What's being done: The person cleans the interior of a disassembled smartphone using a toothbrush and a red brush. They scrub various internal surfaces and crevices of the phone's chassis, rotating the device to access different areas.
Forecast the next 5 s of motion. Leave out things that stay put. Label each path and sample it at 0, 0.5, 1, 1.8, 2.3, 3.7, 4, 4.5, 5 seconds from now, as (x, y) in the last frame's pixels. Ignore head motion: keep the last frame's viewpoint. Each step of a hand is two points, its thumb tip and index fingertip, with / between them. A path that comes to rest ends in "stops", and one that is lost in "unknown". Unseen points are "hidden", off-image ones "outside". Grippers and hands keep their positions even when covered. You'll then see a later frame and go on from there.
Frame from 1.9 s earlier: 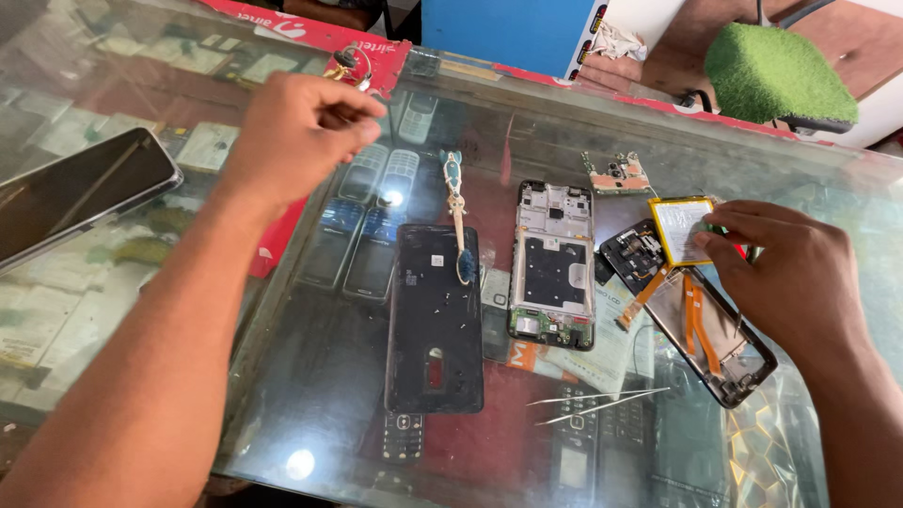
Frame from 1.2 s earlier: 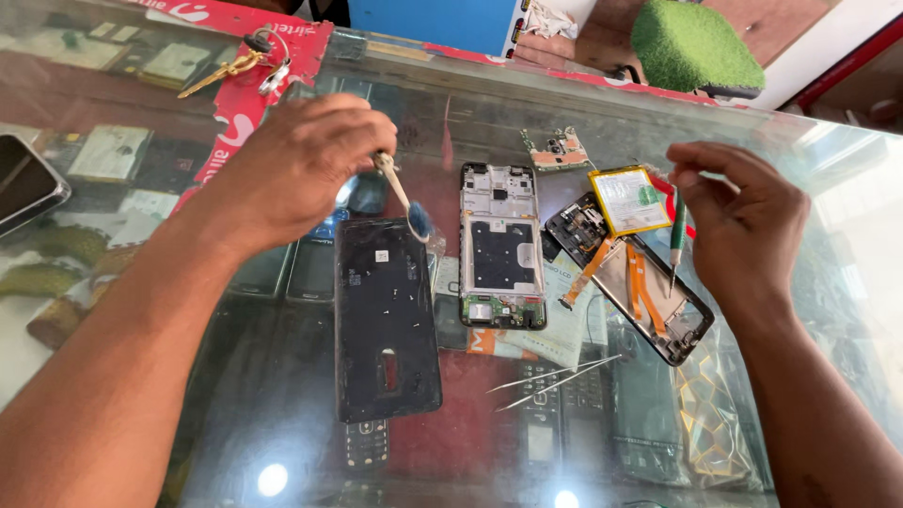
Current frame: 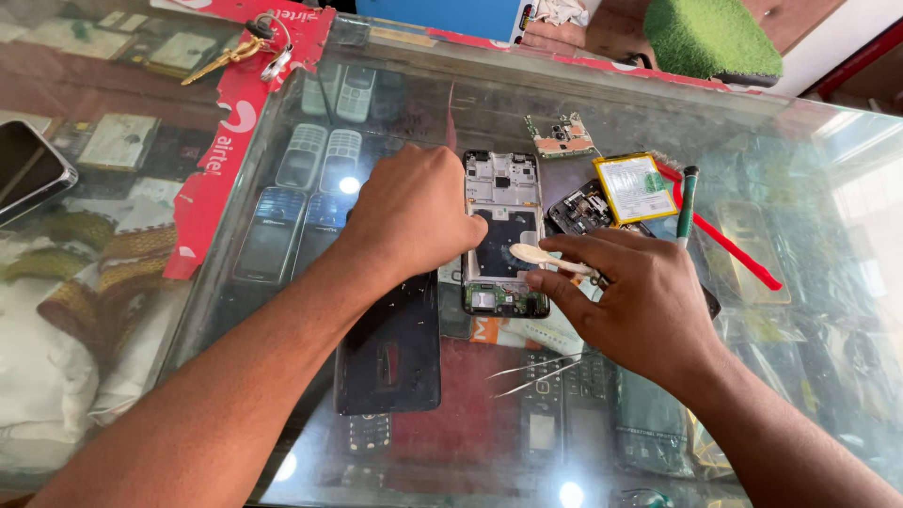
white toothbrush with blue bristles: (581, 270) (611, 254) (650, 247) (686, 247) (635, 234) (626, 220) (607, 239) (630, 182) (637, 177)
smartphone chassis with green circuit board: (505, 233) (495, 203) (542, 194) (508, 223) (543, 236) (545, 260) (546, 256) (527, 223) (527, 235)
left hand: (467, 223)/(435, 217) (469, 192)/(442, 206) (513, 194)/(484, 171) (459, 134)/(575, 156) (487, 144)/(595, 196) (496, 176)/(601, 218) (493, 174)/(597, 214) (464, 145)/(579, 182) (474, 155)/(588, 179)
right hand: (537, 282)/(553, 248) (558, 256)/(569, 244) (578, 252)/(584, 209) (632, 254)/(636, 202) (627, 251)/(660, 216) (650, 239)/(660, 213) (624, 262)/(630, 229) (642, 221)/(650, 184) (669, 219)/(665, 177)

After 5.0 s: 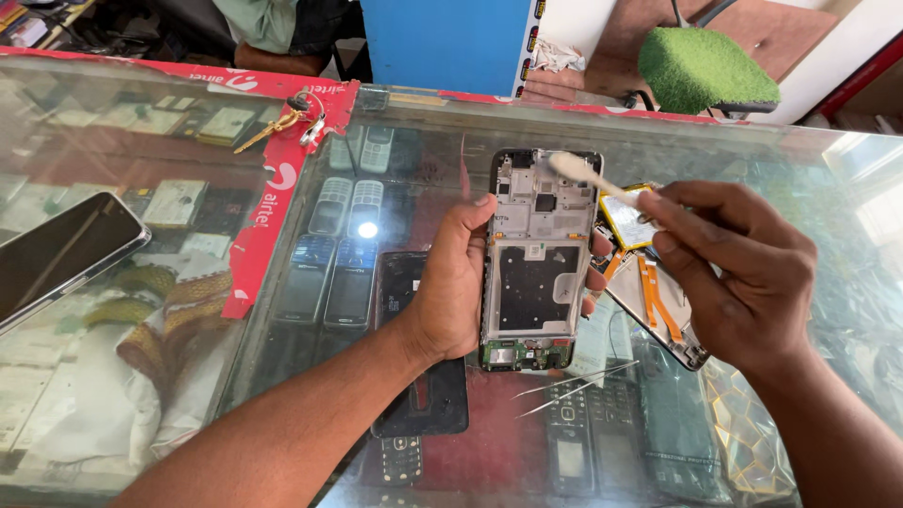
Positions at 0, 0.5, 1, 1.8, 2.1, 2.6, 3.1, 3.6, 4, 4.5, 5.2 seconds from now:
white toothbrush with blue bristles: (635, 202) (637, 199) (641, 204) (628, 219) (614, 237) (610, 241) (611, 253) (620, 236) (607, 261) (611, 260) (603, 283)
smartphone chassis with green circuit board: (539, 260) (534, 252) (535, 259) (521, 254) (510, 249) (509, 249) (511, 266) (502, 263) (507, 271) (510, 278) (512, 282)
left hand: (488, 192)/(590, 206) (479, 190)/(576, 202) (483, 194)/(581, 202) (466, 192)/(566, 195) (458, 190)/(555, 192) (459, 191)/(562, 194) (454, 172)/(565, 193) (454, 169)/(547, 156) (459, 177)/(545, 158) (464, 181)/(551, 164) (470, 184)/(555, 173)
right hand: (667, 238)/(659, 201) (667, 233)/(659, 198) (671, 230)/(664, 197) (658, 244)/(648, 212) (638, 250)/(626, 218) (639, 265)/(624, 234) (644, 273)/(622, 246) (655, 259)/(639, 226) (649, 278)/(625, 253) (648, 278)/(628, 251) (645, 298)/(619, 277)

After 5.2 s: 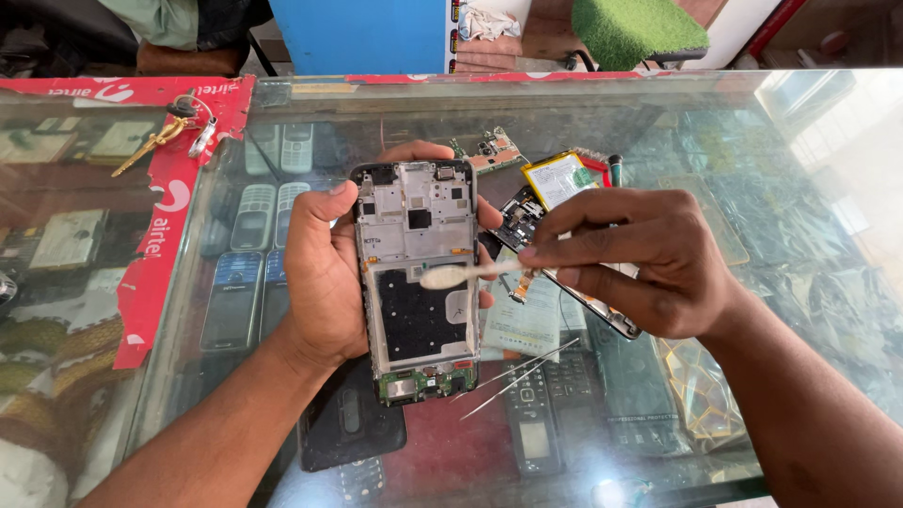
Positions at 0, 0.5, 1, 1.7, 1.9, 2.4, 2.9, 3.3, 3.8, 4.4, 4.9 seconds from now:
white toothbrush with blue bristles: (522, 264) (534, 256) (513, 226) (493, 220) (491, 206) (494, 252) (489, 273) (480, 277) (541, 220) (560, 217) (627, 164)
smartphone chassis with green circuit board: (418, 281) (434, 288) (433, 290) (435, 297) (435, 294) (424, 271) (411, 255) (408, 256) (401, 246) (427, 263) (485, 193)
left hand: (346, 178)/(449, 152) (371, 186)/(445, 172) (361, 176)/(447, 176) (370, 185)/(457, 172) (361, 178)/(456, 169) (346, 154)/(448, 150) (311, 145)/(427, 131) (305, 144)/(420, 127) (292, 141)/(417, 131) (290, 146)/(414, 133) (447, 234)/(452, 168)
right hand: (567, 274)/(537, 256) (580, 263)/(554, 244) (547, 241)/(528, 213) (530, 239)/(510, 199) (528, 225)/(510, 191) (524, 257)/(505, 233) (521, 286)/(492, 263) (512, 294)/(486, 272) (555, 253)/(559, 222) (488, 254)/(547, 277) (535, 201)/(585, 223)

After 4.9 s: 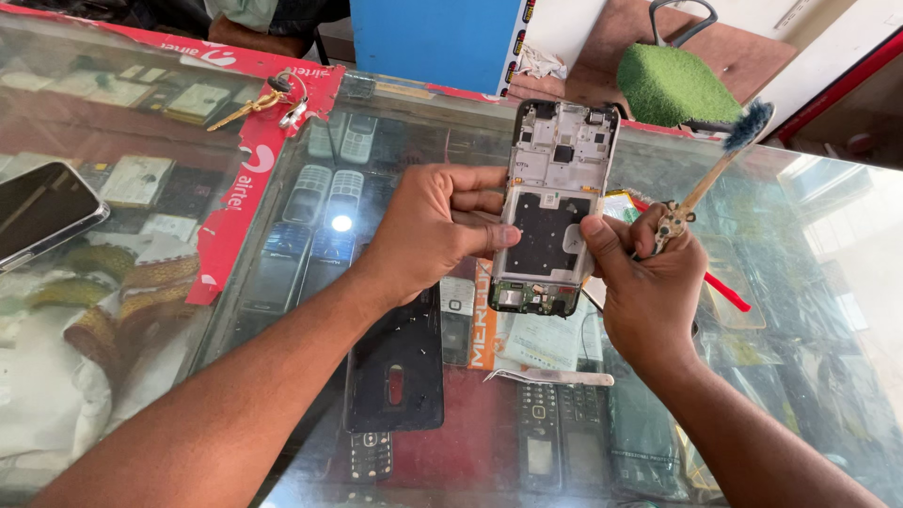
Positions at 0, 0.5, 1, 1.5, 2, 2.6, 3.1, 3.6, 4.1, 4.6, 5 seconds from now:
white toothbrush with blue bristles: (689, 205) (717, 214) (594, 237) (585, 263) (579, 249) (613, 242) (592, 232) (592, 235) (583, 267) (582, 263) (622, 241)
smartphone chassis with green circuit board: (555, 207) (545, 193) (538, 170) (539, 180) (535, 178) (532, 168) (542, 187) (543, 182) (533, 174) (523, 158) (515, 146)
left hand: (517, 236)/(530, 179) (504, 214)/(517, 187) (494, 202)/(509, 169) (493, 203)/(505, 178) (487, 197)/(499, 171) (485, 195)/(498, 167) (494, 208)/(507, 178) (493, 206)/(506, 178) (487, 197)/(498, 167) (478, 178)/(489, 147) (470, 177)/(479, 145)
right hand: (596, 224)/(639, 251) (701, 217)/(674, 233) (619, 248)/(614, 214) (614, 271)/(603, 245) (606, 260)/(598, 233) (622, 238)/(609, 217) (623, 241)/(613, 213) (618, 245)/(614, 218) (613, 277)/(601, 250) (618, 264)/(605, 239) (628, 245)/(618, 224)

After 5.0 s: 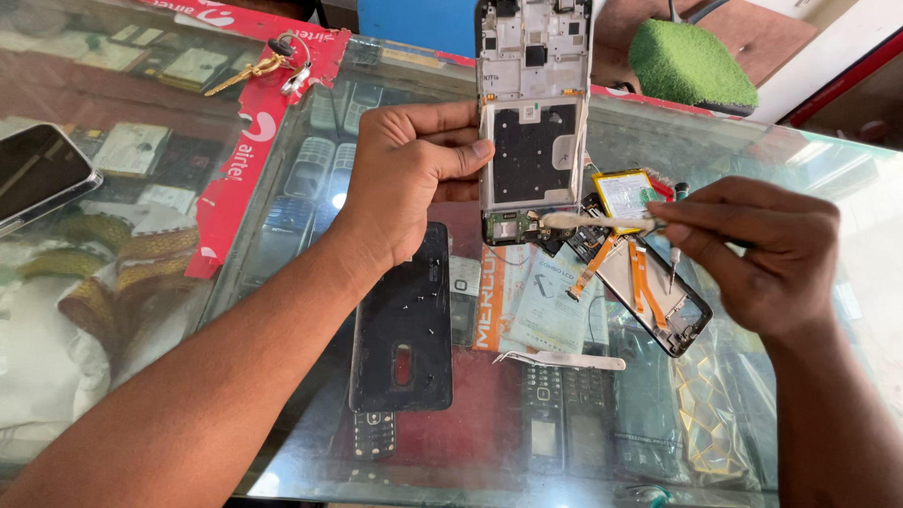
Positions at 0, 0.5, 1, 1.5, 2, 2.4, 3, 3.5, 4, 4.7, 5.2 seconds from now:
white toothbrush with blue bristles: (643, 223) (626, 234) (627, 240) (659, 222) (633, 233) (625, 236) (681, 225) (695, 205) (694, 188) (702, 255) (679, 236)
smartphone chassis with green circuit board: (533, 117) (527, 114) (532, 124) (532, 127) (532, 125) (526, 114) (516, 136) (515, 143) (559, 159) (561, 148) (542, 125)
left hand: (484, 149)/(495, 116) (481, 145)/(492, 111) (483, 143)/(494, 109) (481, 148)/(494, 114) (483, 150)/(494, 114) (476, 138)/(488, 111) (468, 134)/(478, 120) (462, 136)/(451, 92) (519, 188)/(532, 145) (512, 176)/(537, 153) (500, 161)/(528, 128)
right hand: (650, 228)/(640, 204) (654, 235)/(646, 213) (652, 245)/(640, 221) (682, 221)/(673, 202) (649, 239)/(638, 212) (644, 242)/(639, 214) (703, 219)/(702, 204) (714, 209)/(706, 187) (690, 245)/(673, 202) (725, 279)/(721, 241) (697, 270)/(704, 226)

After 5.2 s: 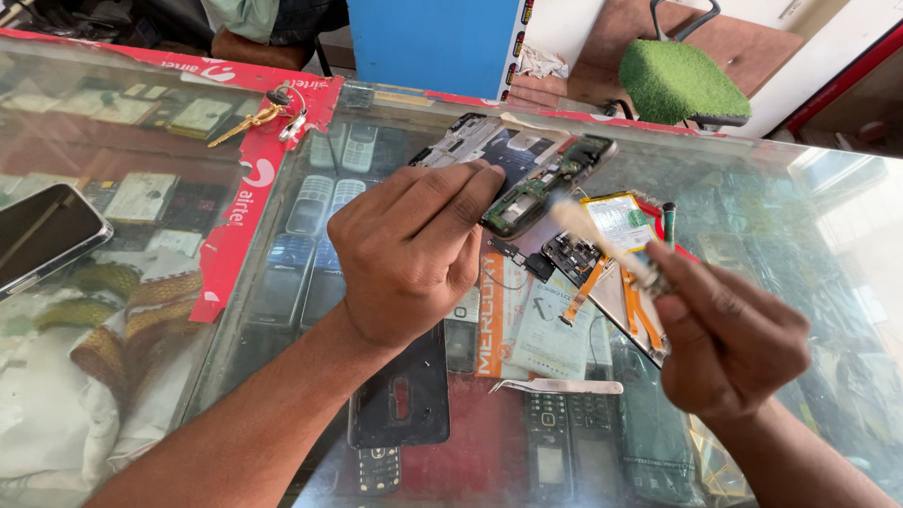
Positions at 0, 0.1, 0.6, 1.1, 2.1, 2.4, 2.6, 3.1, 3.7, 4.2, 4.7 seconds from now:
white toothbrush with blue bristles: (638, 270) (657, 246) (660, 238) (633, 271) (614, 264) (654, 208) (640, 227) (552, 352) stops
smartphone chassis with green circuit board: (511, 167) (511, 168) (510, 164) (507, 165) (502, 167) (494, 156) (479, 140) (489, 166) (495, 176) (499, 178) (502, 187)
red brush: (681, 251) (681, 251) (681, 251) (681, 251) (681, 251) (681, 251) (681, 251) (681, 251) (698, 273) (694, 252) (698, 219)
left hand: (475, 201)/(497, 171) (473, 202)/(494, 173) (470, 200)/(492, 168) (475, 198)/(493, 170) (472, 201)/(490, 171) (467, 192)/(480, 162) (444, 175)/(456, 152) (457, 195)/(476, 175) (466, 199)/(482, 183) (465, 203)/(487, 188) (478, 206)/(493, 197)
right hand: (674, 292)/(677, 248) (680, 280)/(684, 239) (683, 275)/(685, 230) (650, 296)/(664, 251) (628, 276)/(643, 230) (668, 229)/(673, 191) (656, 225)/(644, 205) (681, 212)/(682, 206) (687, 262)/(685, 241) (681, 254)/(698, 253) (693, 229)/(707, 213)

